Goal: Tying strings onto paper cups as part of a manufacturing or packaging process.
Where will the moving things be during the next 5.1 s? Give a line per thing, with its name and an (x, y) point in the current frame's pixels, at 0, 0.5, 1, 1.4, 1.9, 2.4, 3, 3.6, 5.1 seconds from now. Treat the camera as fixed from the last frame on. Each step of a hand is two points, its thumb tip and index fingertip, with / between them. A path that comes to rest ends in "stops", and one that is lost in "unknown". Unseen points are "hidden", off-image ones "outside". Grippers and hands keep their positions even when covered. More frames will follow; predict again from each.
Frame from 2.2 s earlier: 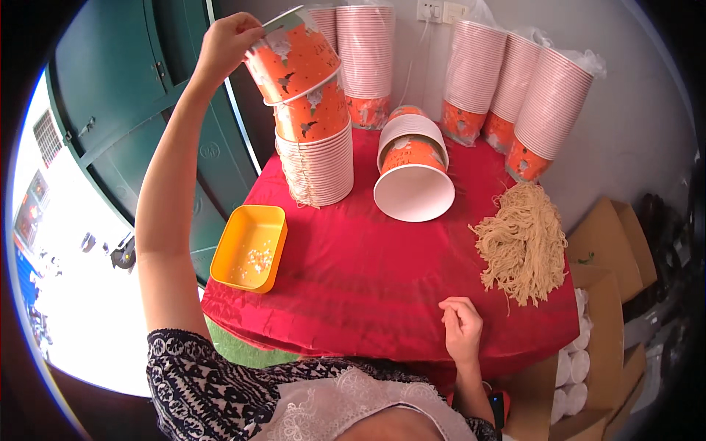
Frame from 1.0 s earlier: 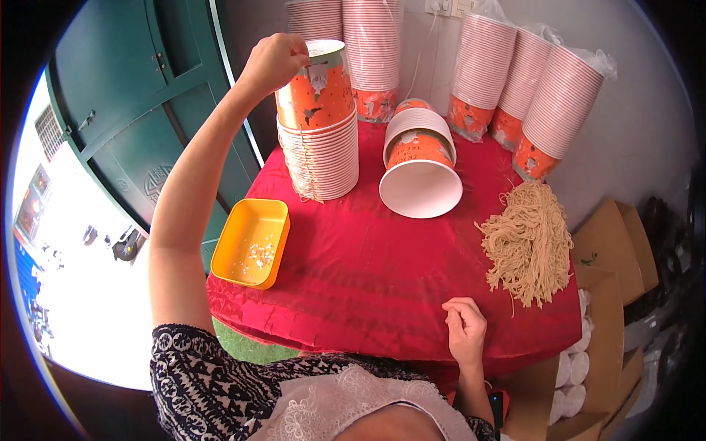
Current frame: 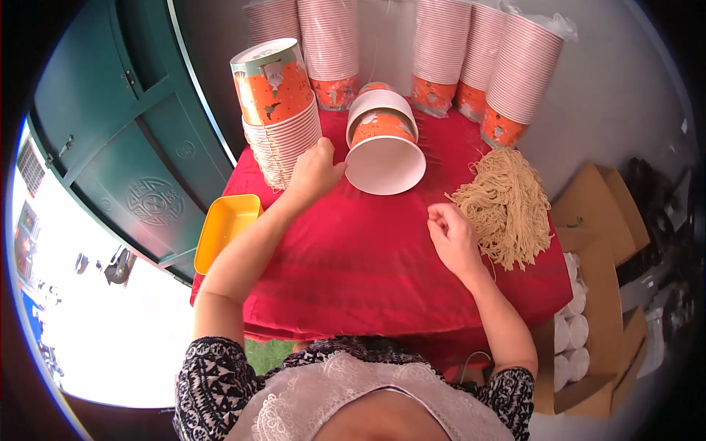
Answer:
orange printed paper cup: (385, 152) (383, 152) (381, 163) (386, 173) (399, 183) (407, 195) (378, 189) (393, 192) (367, 203)
left hand: (342, 165)/(330, 155) (338, 166)/(331, 172) (339, 179)/(337, 182) (339, 192)/(334, 204) (356, 200)/(351, 208) (377, 223)/(370, 208) (374, 228)/(370, 215) (375, 230)/(372, 221) (212, 228)/(211, 226)
right hand: (430, 221)/(432, 212) (437, 227)/(437, 223) (431, 209)/(430, 204) (428, 203)/(434, 197) (373, 229)/(369, 217) (379, 230)/(386, 211) (385, 230)/(389, 218) (380, 239)/(387, 233) (452, 257)/(453, 244)

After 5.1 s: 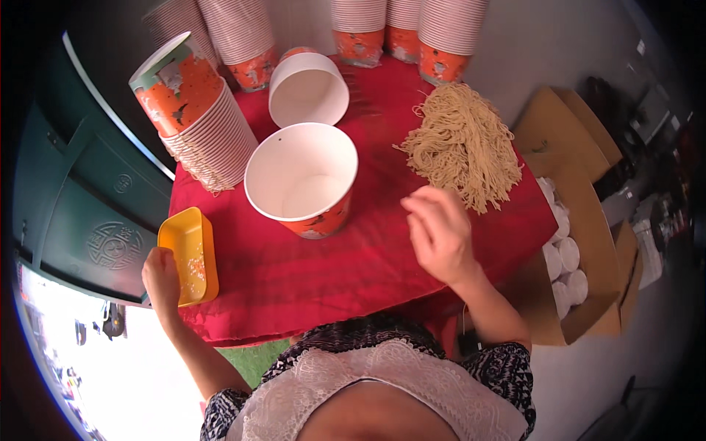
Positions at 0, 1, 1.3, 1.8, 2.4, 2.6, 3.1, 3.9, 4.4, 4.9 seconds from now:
piece of tan string: hidden (417, 215) (396, 205) (398, 207) (399, 224) (398, 219) (397, 215) (401, 212) (399, 214) (404, 211)
left hand: (166, 254)/(165, 253) (321, 265)/(326, 260) (350, 249)/(362, 257) (340, 270)/(340, 280) (318, 255)/(320, 268) (305, 254)/(309, 266) (306, 256)/(308, 266) (312, 188)/(321, 185) (323, 210)/(338, 204) (329, 203)/(321, 210)
right hand: (415, 216)/(411, 202) (412, 232)/(412, 237) (369, 238)/(368, 245) (350, 267)/(346, 251) (341, 255)/(349, 260) (347, 233)/(355, 238) (343, 226)/(350, 231) (340, 220)/(348, 224) (334, 218)/(345, 223) (350, 214)/(354, 213)

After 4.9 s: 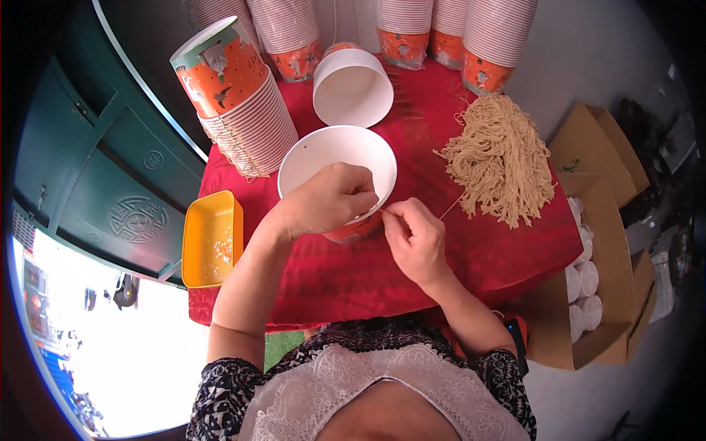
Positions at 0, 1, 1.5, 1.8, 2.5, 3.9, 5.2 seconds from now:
piece of tan string: (441, 217) (405, 204) (397, 190) (391, 185) stops
left hand: (369, 202)/(360, 207) (382, 204)/(382, 205) (385, 204)/(379, 207) (384, 204)/(377, 206) (381, 202)/(376, 198) (380, 195)/(379, 188) (382, 195)/(381, 188)
right hand: (387, 215)/(392, 214) (414, 205)/(412, 196) (407, 190)/(403, 184) (397, 200)/(396, 191) (400, 205)/(403, 200) (396, 193)/(398, 186) (392, 198)/(389, 189)

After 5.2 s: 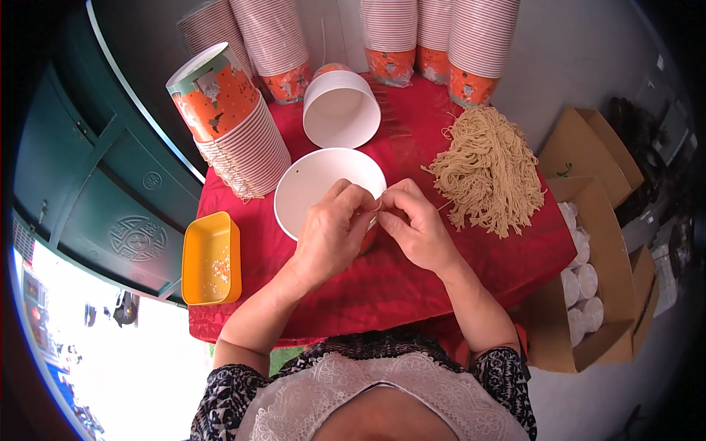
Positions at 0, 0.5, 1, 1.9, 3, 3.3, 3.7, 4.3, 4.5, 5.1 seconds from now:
orange printed paper cup: (331, 202) (333, 202) (332, 201) (333, 202) (334, 202) (333, 202) (334, 202) (366, 218) (382, 230) (321, 219)
piece of tan string: (379, 204) (394, 205) (383, 221) (378, 217) (374, 220) (384, 221) (401, 222) (448, 205) (453, 194) (387, 200)
left hand: (369, 213)/(367, 207) (361, 208)/(358, 211) (359, 202)/(356, 201) (362, 221)/(362, 215) (358, 223)/(362, 220) (360, 221)/(358, 220) (355, 223)/(353, 224) (298, 211)/(315, 196) (295, 232)/(334, 215) (340, 259)/(338, 252)
right hand: (379, 215)/(376, 207) (390, 224)/(392, 223) (392, 224)/(393, 223) (375, 214)/(380, 212) (377, 217)/(373, 222) (391, 217)/(394, 216) (408, 216)/(419, 220) (462, 176)/(455, 191) (467, 169)/(459, 184) (462, 215)/(445, 223)

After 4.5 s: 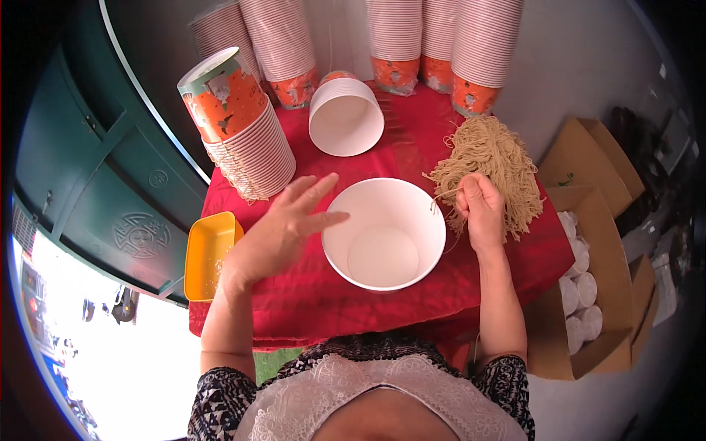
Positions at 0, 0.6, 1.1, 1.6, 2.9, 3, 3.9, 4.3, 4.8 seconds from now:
orange printed paper cup: (384, 234) (325, 221) stops
piece of tan string: (453, 201) (389, 204) (383, 211) (376, 204) (372, 203) (371, 203) (377, 203) (380, 207) (373, 220)
left hand: (300, 233)/(338, 217) (342, 260)/(340, 253) (396, 297)/(389, 282) (384, 294)/(380, 291) (314, 233)/(314, 232) (326, 235)/(328, 225) (337, 235)/(329, 243) (356, 236)/(351, 246) (362, 245)/(359, 241)
right hand: (467, 176)/(459, 191) (461, 219)/(444, 227) (456, 221)/(438, 230) (394, 274)/(391, 263) (371, 264)/(379, 267) (369, 261)/(377, 263) (370, 262)/(375, 258) (366, 263)/(369, 258) (391, 232)/(387, 225)

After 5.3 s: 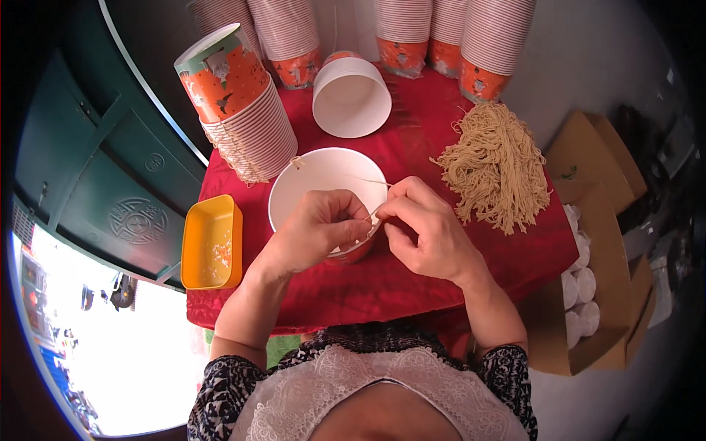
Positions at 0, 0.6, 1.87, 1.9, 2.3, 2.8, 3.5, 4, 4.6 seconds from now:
piece of tan string: (379, 184) (375, 198) (373, 187) (373, 187) (373, 187) (369, 196) (369, 205) (356, 197) (356, 200)
left hand: (367, 229)/(366, 226) (366, 225)/(360, 224) (359, 226)/(357, 220) (359, 227)/(358, 221) (362, 227)/(360, 220) (357, 216)/(353, 217) (351, 207)/(349, 206) (350, 232)/(351, 230) (354, 228)/(352, 223)
right hand: (395, 223)/(389, 216) (380, 226)/(385, 221) (380, 222)/(374, 209) (379, 223)/(372, 210) (376, 227)/(377, 222) (379, 233)/(384, 231) (384, 239)/(383, 236) (374, 223)/(376, 219) (370, 228)/(370, 224)

